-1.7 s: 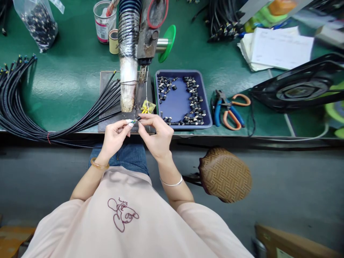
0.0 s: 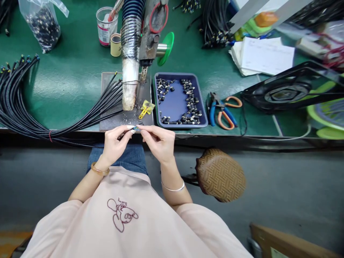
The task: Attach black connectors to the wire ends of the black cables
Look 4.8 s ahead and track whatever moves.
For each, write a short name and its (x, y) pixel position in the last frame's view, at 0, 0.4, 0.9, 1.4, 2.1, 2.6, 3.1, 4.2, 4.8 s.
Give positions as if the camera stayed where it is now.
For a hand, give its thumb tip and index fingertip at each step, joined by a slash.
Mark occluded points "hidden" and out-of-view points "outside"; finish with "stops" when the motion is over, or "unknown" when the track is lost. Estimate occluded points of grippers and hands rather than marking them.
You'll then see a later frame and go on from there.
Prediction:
black cable with black connector: (132, 129) (132, 131) (133, 122) (133, 118) (134, 122) (139, 134) (138, 129) (131, 133) (129, 131)
thin silver solder wire: (151, 100) (155, 101) (149, 94) (149, 92) (149, 93) (156, 92) (151, 92) (150, 102) (151, 104)
left hand: (134, 131)/(136, 131) (135, 132)/(134, 132) (134, 123)/(137, 123) (132, 121)/(137, 119) (132, 124)/(137, 122) (144, 135)/(144, 134) (139, 129)/(137, 133) (137, 135)/(133, 139) (130, 132)/(131, 135)
right hand: (141, 131)/(134, 128) (152, 132)/(147, 122) (141, 124)/(140, 128) (142, 122)/(141, 127) (142, 125)/(141, 129) (148, 121)/(147, 128) (147, 123)/(142, 128) (137, 132)/(131, 131) (136, 138)/(129, 132)

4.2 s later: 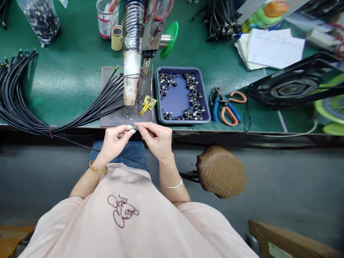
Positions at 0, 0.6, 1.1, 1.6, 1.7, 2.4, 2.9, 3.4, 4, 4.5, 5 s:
black cable with black connector: (132, 129) (129, 127) (132, 128) (132, 124) (132, 122) (133, 113) (132, 116) (134, 119) (133, 114) (134, 117) (136, 125)
thin silver solder wire: (152, 97) (152, 98) (152, 97) (152, 96) (152, 95) (152, 86) (153, 87) (150, 87) (151, 85) (152, 86) (159, 95)
left hand: (138, 130)/(134, 135) (131, 128)/(132, 131) (133, 130)/(134, 131) (137, 124)/(133, 127) (138, 122)/(133, 125) (141, 113)/(135, 119) (140, 114)/(134, 120) (142, 119)/(137, 125) (142, 113)/(137, 121) (143, 115)/(138, 123) (142, 127)/(142, 125)
right hand: (138, 127)/(132, 127) (136, 133)/(129, 128) (138, 127)/(135, 125) (158, 121)/(158, 114) (158, 121)/(158, 116) (143, 119)/(143, 123) (142, 122)/(142, 127) (144, 122)/(144, 125) (143, 118)/(142, 122) (144, 121)/(143, 125) (162, 119)/(160, 121)

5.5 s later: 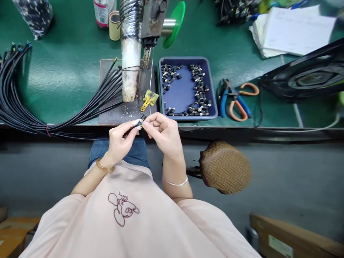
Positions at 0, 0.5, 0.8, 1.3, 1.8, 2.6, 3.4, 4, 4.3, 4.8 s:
black cable with black connector: (134, 126) (136, 121) (134, 116) (133, 113) (132, 113) (131, 112) (132, 116) (134, 129) (136, 130) (134, 128)
thin silver solder wire: (150, 90) (151, 86) (153, 83) (151, 80) (151, 79) (149, 77) (151, 76) (154, 80) (149, 82) (159, 90)
left hand: (140, 128)/(142, 123) (143, 123)/(138, 127) (140, 117)/(136, 122) (137, 113)/(137, 120) (135, 113)/(136, 117) (136, 112)/(138, 114) (134, 116)/(137, 119) (139, 129)/(140, 127) (143, 131)/(138, 138) (139, 130)/(137, 129)
right hand: (140, 122)/(143, 128) (147, 122)/(148, 124) (142, 122)/(142, 127) (143, 118)/(144, 122) (143, 118)/(142, 123) (141, 114)/(138, 118) (141, 119)/(140, 123) (141, 121)/(142, 126) (144, 126)/(141, 127) (143, 129)/(139, 128)

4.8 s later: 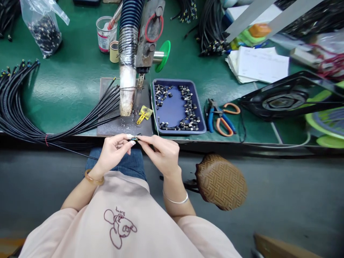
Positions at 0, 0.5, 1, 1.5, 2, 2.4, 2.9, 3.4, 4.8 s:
black cable with black connector: (131, 140) (131, 137) (131, 137) (131, 137) (131, 137) (133, 139) (130, 134) (129, 131) (128, 128)
thin silver solder wire: (153, 108) (147, 105) (148, 107) (143, 105) (145, 103) (146, 103) (150, 101) (148, 99) (147, 97)
left hand: (136, 143)/(134, 141) (130, 141)/(135, 137) (133, 137)/(136, 138) (136, 138)/(137, 138) (133, 138)/(137, 136) (136, 139)/(138, 138) (135, 135)/(137, 135) (132, 131)/(136, 130) (131, 128)/(134, 129)
right hand: (139, 141)/(136, 140) (135, 137)/(135, 141) (157, 133)/(158, 130) (148, 135)/(145, 136) (137, 136)/(137, 140) (147, 134)/(146, 136) (140, 135)/(140, 138) (139, 132)/(139, 136) (138, 129)/(138, 133)

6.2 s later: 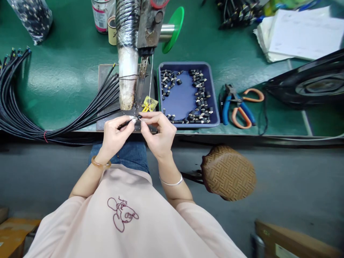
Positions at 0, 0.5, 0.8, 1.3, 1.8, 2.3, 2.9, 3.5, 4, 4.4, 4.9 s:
thin silver solder wire: (150, 86) (150, 86) (151, 85) (151, 86) (150, 85) (150, 86) (151, 86) (150, 88) (149, 90) (156, 95) (148, 89)
left hand: (133, 122)/(136, 121) (134, 121)/(136, 121) (133, 120)/(136, 121) (134, 122)/(136, 123) (133, 121)/(136, 121) (134, 124)/(136, 124) (132, 121)/(135, 120) (135, 123)/(137, 122) (137, 130)/(135, 129) (134, 126)/(128, 136) (137, 125)/(130, 133)
right hand: (142, 122)/(142, 126) (140, 122)/(139, 126) (139, 121)/(138, 125) (139, 124)/(140, 129) (138, 122)/(138, 127) (139, 124)/(139, 128) (138, 120)/(137, 124) (140, 124)/(139, 127) (144, 124)/(143, 126) (164, 125)/(162, 121) (142, 124)/(142, 127)

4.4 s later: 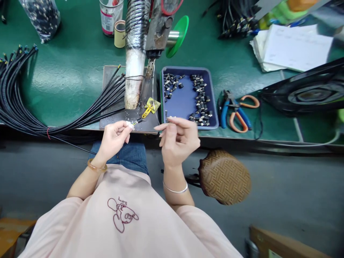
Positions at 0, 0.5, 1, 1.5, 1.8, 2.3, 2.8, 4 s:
black cable with black connector: (132, 124) (132, 123) (134, 120) (134, 123) (133, 134) (102, 118) hidden hidden
thin silver solder wire: (161, 95) (153, 89) (153, 87) (154, 88) (152, 91) (155, 99) hidden hidden
black cable with bare wire ends: hidden hidden hidden hidden hidden hidden (94, 102) (134, 165)
left hand: (138, 124)/(131, 134) (141, 123)/(133, 132) (138, 121)/(136, 127) (137, 124)/(134, 131) (139, 136)/(135, 141) (105, 119)/(107, 120) (94, 107)/(94, 105) (143, 180)/(143, 174)
right hand: (168, 125)/(166, 120) (145, 124)/(145, 126) (144, 121)/(143, 125) (144, 124)/(144, 128) (148, 125)/(148, 128) (163, 127)/(165, 129) unknown

